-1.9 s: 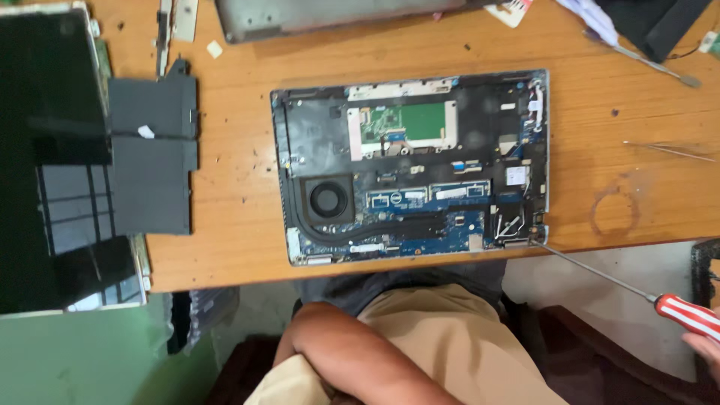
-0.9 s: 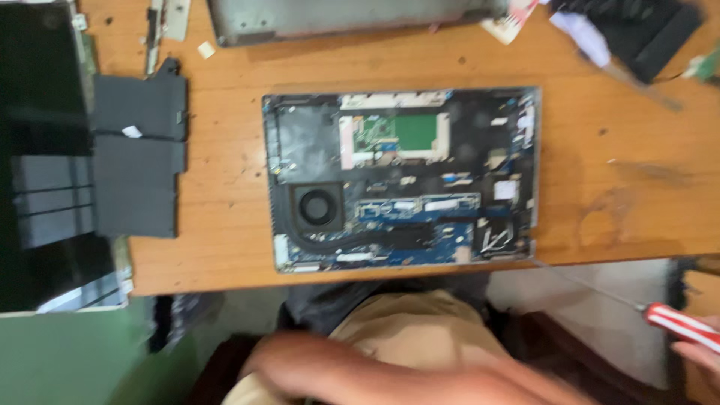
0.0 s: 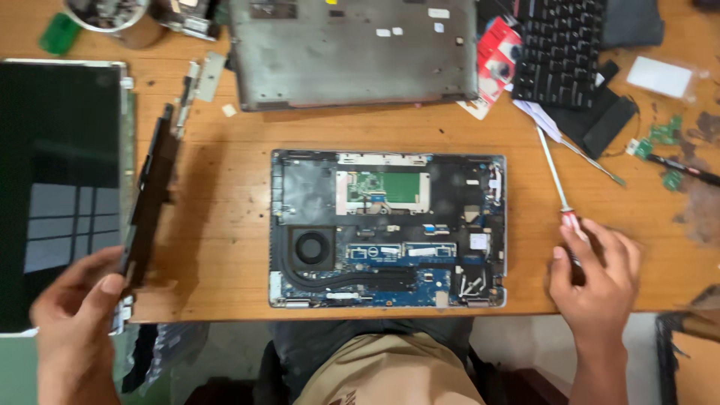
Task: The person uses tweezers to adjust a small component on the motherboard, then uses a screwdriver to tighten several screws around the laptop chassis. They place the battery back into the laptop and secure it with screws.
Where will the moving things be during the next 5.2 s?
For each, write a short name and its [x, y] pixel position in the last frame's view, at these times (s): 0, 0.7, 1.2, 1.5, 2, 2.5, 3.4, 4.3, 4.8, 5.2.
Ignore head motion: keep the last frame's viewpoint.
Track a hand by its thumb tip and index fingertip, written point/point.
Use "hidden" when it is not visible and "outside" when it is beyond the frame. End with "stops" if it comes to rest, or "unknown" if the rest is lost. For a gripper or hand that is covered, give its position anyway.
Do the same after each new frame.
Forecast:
black laptop battery: [150, 197] [376, 299] [372, 284] [351, 225] [345, 201] [340, 195] stops
left hand: [119, 277]/[121, 253] [286, 341]/[370, 308] [313, 299]/[306, 258] [304, 262]/[276, 203] [298, 231]/[276, 189] [292, 229]/[273, 193] [346, 265]/[344, 234] [346, 272]/[347, 233] [347, 268]/[346, 243] [349, 268]/[350, 238]
right hand: [564, 251]/[568, 236] [426, 293]/[425, 244] [454, 301]/[479, 251] [408, 261]/[417, 220] [397, 242]/[403, 184] [398, 233]/[393, 190] [401, 252]/[375, 233] [366, 244]/[363, 236] [367, 235]/[364, 227] [370, 248]/[363, 235]

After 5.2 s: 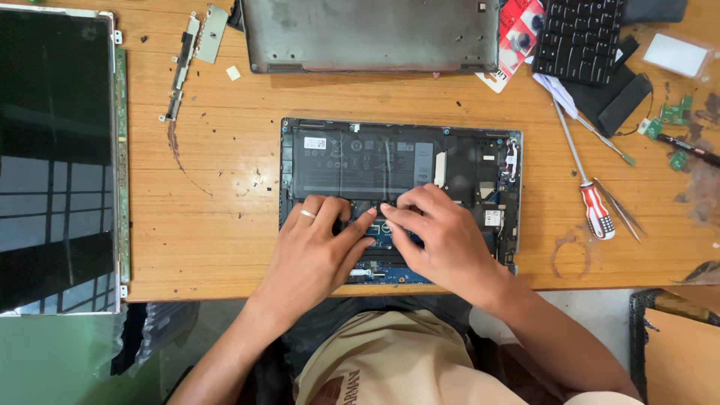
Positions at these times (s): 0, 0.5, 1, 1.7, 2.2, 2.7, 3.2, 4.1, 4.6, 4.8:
screwdriver with stars-and-stripes handle: [588, 189] [588, 189] [588, 189] [588, 189] [588, 189] [588, 189] [588, 189] [585, 179] [615, 194] outside
thin metal pry tool: [604, 139] [604, 139] [604, 139] [604, 139] [604, 139] [604, 139] [604, 139] [604, 139] [612, 138] [616, 166]
left hand: [369, 242]/[370, 212] [370, 240]/[370, 206] [369, 243]/[365, 201] [368, 278]/[361, 253] [362, 271]/[349, 248] [358, 264]/[346, 247] [292, 239]/[282, 243] [255, 188]/[252, 188] [254, 203]/[248, 196] [260, 222]/[262, 213]
right hand: [390, 222]/[384, 209] [389, 239]/[383, 205] [401, 246]/[388, 209] [383, 206]/[399, 200] [382, 206]/[400, 201] [418, 161]/[403, 176] [415, 198]/[435, 218] [579, 189]/[583, 197] [637, 217]/[645, 216] outside

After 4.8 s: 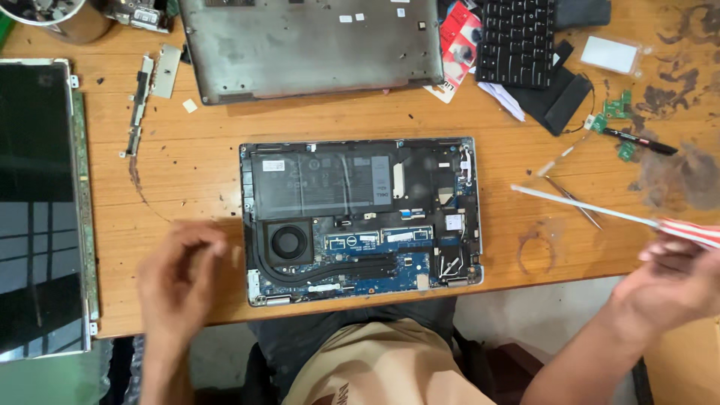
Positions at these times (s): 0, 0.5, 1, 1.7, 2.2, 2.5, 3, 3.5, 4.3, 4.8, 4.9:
screwdriver with stars-and-stripes handle: [661, 225] [489, 261] [477, 274] [500, 247] [529, 226] [512, 210] [466, 204] [436, 200] [407, 211] [399, 198] [388, 202]
tiny screw: hidden [340, 301] [340, 274] [370, 284] [385, 258] [376, 234] [357, 225] [354, 219] [356, 223] hidden hidden
left hand: [219, 246]/[219, 236] [334, 305]/[337, 298] [334, 284]/[333, 274] [361, 284]/[366, 279] [365, 241]/[364, 201] [331, 202]/[348, 168] [352, 204]/[386, 174] [358, 195]/[391, 172] [362, 191]/[388, 174] [352, 221]/[361, 217] [340, 216]/[364, 225]
right hand: outside/[691, 246] [561, 264]/[534, 236] [541, 290]/[527, 255] [449, 262]/[437, 260] [470, 243]/[449, 241] [437, 223]/[431, 220] [401, 211]/[401, 211] [378, 208]/[383, 210] [361, 226]/[367, 224] [359, 227]/[375, 209] [377, 229]/[371, 204]

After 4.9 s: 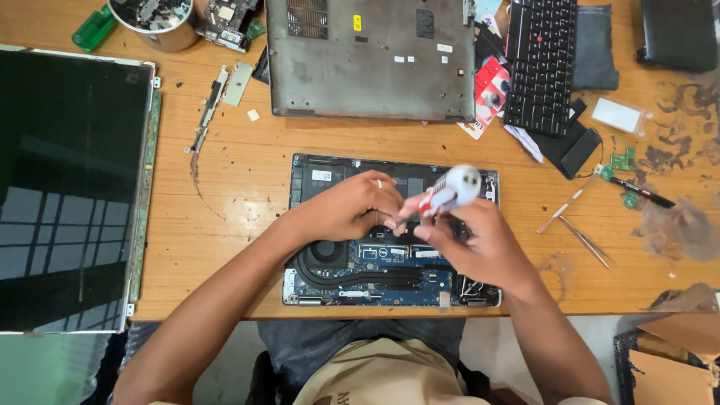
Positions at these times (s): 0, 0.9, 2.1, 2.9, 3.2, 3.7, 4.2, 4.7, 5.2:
screwdriver with stars-and-stripes handle: [431, 205] [426, 214] [450, 217] [520, 269] [512, 275] [490, 252] [363, 181] [337, 187] [317, 194]
tiny screw: hidden hidden hidden [373, 270] [375, 276] [368, 271] [298, 217] [295, 213] hidden
left hand: [376, 222]/[398, 231] [388, 224]/[400, 223] [226, 196]/[226, 194] [366, 270]/[366, 264] [370, 277]/[370, 274] [361, 272]/[358, 268] [309, 250]/[275, 210] [296, 239]/[282, 207] [301, 216]/[306, 202]
right hand: [415, 232]/[412, 208] [407, 223]/[411, 211] [416, 225]/[414, 217] [460, 272]/[452, 265] [451, 277]/[446, 271] [430, 266]/[425, 262] [328, 204]/[330, 203] [318, 213]/[316, 205] [305, 220]/[303, 203]

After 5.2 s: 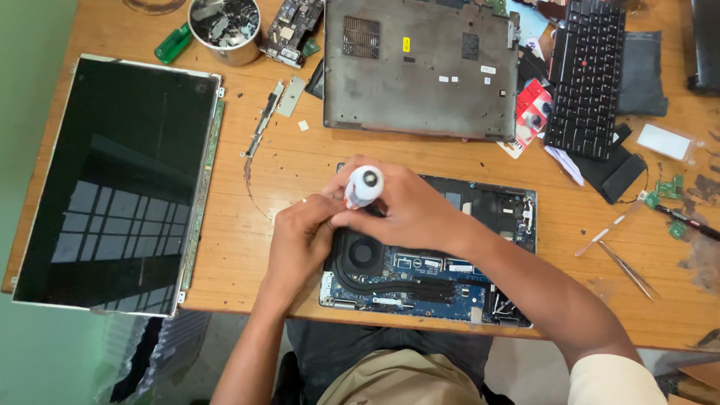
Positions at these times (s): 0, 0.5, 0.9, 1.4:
screwdriver with stars-and-stripes handle: [357, 196] [331, 189] [345, 198] [352, 208]
right hand: [343, 218]/[343, 202] [340, 222]/[340, 202] [340, 223]/[329, 197] [348, 222]/[341, 212]

